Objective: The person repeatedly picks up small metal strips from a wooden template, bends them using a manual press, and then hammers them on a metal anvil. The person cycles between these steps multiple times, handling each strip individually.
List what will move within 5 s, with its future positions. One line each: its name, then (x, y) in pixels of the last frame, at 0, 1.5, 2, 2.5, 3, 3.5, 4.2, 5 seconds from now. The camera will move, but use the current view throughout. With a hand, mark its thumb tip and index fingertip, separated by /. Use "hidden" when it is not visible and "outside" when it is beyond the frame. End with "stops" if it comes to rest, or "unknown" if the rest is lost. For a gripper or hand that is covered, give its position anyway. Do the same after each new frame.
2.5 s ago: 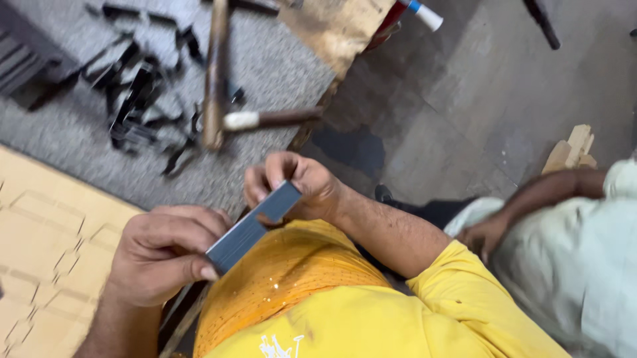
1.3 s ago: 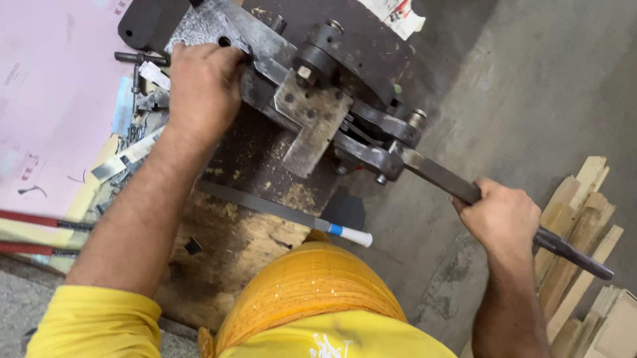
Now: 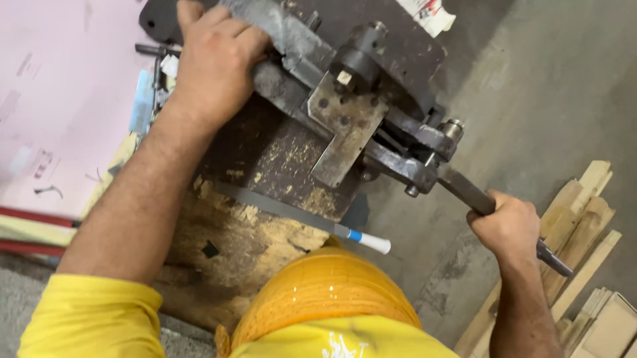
steel lever of the manual press: (503, 219) hidden hidden (379, 128) stops
left hand: (240, 46)/(255, 43) outside outside outside outside outside outside outside
right hand: (470, 203)/(474, 194) outside outside outside outside outside stops

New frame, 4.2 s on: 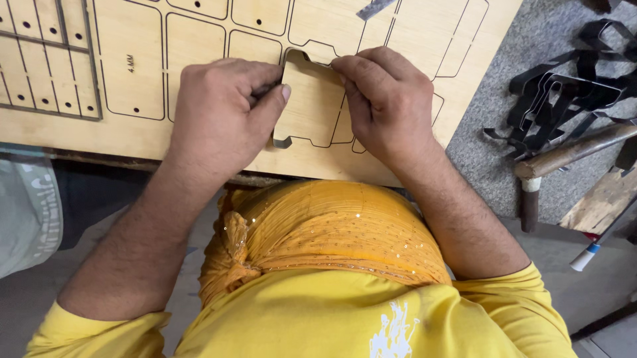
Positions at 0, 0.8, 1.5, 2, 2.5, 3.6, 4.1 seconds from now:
bent blue-grey steel strip: (286, 58) (287, 55) (288, 55) (290, 58) (289, 60) (543, 228) outside
left hand: (285, 88)/(281, 77) (285, 87)/(281, 77) (287, 88)/(283, 76) (288, 92)/(286, 79) (288, 92)/(284, 87) (496, 243)/(513, 226) outside
right hand: (345, 73)/(337, 64) (346, 73)/(337, 61) (345, 73)/(340, 60) (346, 74)/(341, 62) (350, 78)/(338, 64) (570, 221)/(595, 231) (635, 337)/outside

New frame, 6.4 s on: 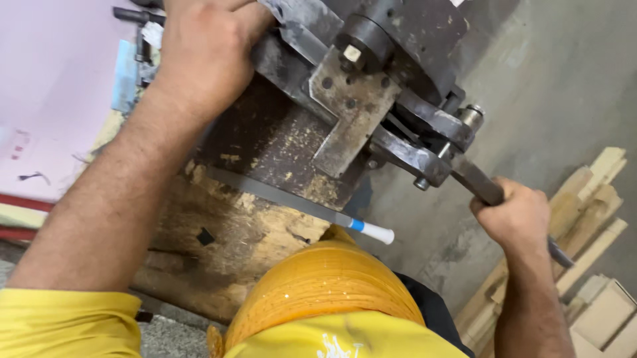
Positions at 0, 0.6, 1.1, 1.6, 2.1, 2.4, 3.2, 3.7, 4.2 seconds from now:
bent blue-grey steel strip: hidden (170, 180) outside outside outside outside stops
steel lever of the manual press: (511, 211) (459, 168) (503, 102) (503, 102) (503, 102) hidden hidden hidden hidden
left hand: (232, 35)/(261, 15) (172, 215)/(154, 203) outside outside outside outside outside outside outside
right hand: (477, 192)/(484, 187) (425, 195)/(450, 163) outside outside outside outside (115, 355)/outside (114, 356)/outside outside

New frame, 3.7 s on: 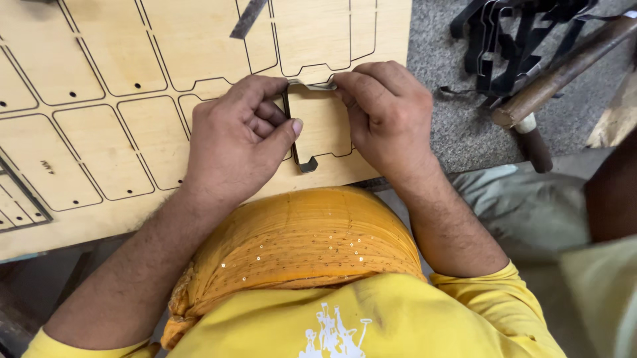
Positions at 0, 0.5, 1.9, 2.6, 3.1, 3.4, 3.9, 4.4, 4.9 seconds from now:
bent blue-grey steel strip: (287, 91) (295, 100) (462, 175) (498, 215) (468, 220) (420, 224) (402, 219) (399, 217) (422, 196)
left hand: (295, 121)/(289, 85) (301, 131)/(291, 96) (426, 197)/(430, 180) (465, 240)/(471, 219) (439, 246)/(441, 228) (397, 254)/(395, 232) (379, 248)/(380, 228) (379, 222)/(379, 219) (394, 223)/(398, 203)
right hand: (342, 81)/(338, 74) (348, 98)/(350, 84) (535, 210)/(572, 209) (499, 248)/(513, 243) (478, 238)/(488, 231) (457, 221)/(465, 213) (453, 211)/(462, 209) (453, 215)/(460, 217) (456, 239)/(468, 233)

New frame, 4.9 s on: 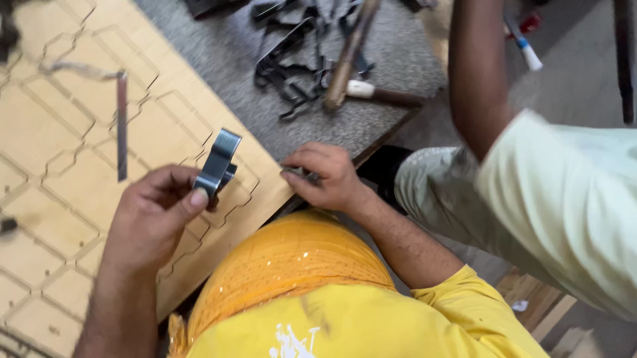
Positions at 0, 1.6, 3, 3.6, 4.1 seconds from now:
bent blue-grey steel strip: (217, 163) (506, 31) outside outside outside
steel lever of the manual press: (624, 55) (624, 55) (610, 203) (609, 204) (610, 211)
left hand: (202, 195)/(206, 180) (489, 66)/(480, 58) outside outside outside
right hand: (288, 175)/(288, 164) outside (590, 183)/(599, 192) (596, 181)/(599, 184) (598, 182)/(601, 186)

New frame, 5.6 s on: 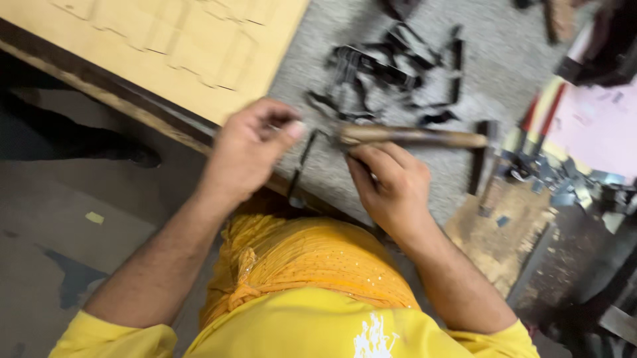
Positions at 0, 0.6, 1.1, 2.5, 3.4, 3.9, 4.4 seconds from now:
bent blue-grey steel strip: (308, 149) (222, 28) (219, 21) (427, 88) (450, 33) (452, 7) (444, 10)
wooden-handled hammer: (418, 136) (418, 136) (418, 136) (418, 136) (444, 164) (451, 171) (434, 173)
left hand: (300, 127)/(299, 120) (215, 50)/(213, 35) (210, 43)/(211, 32) (394, 118)/(422, 66) (422, 74)/(455, 17) (423, 55)/outside (421, 50)/outside
right hand: (352, 158)/(356, 153) (256, 55)/(254, 45) (256, 45)/(253, 34) (443, 89)/(457, 82) (429, 166)/(458, 177) (423, 179)/(454, 177) (376, 204)/(425, 193)

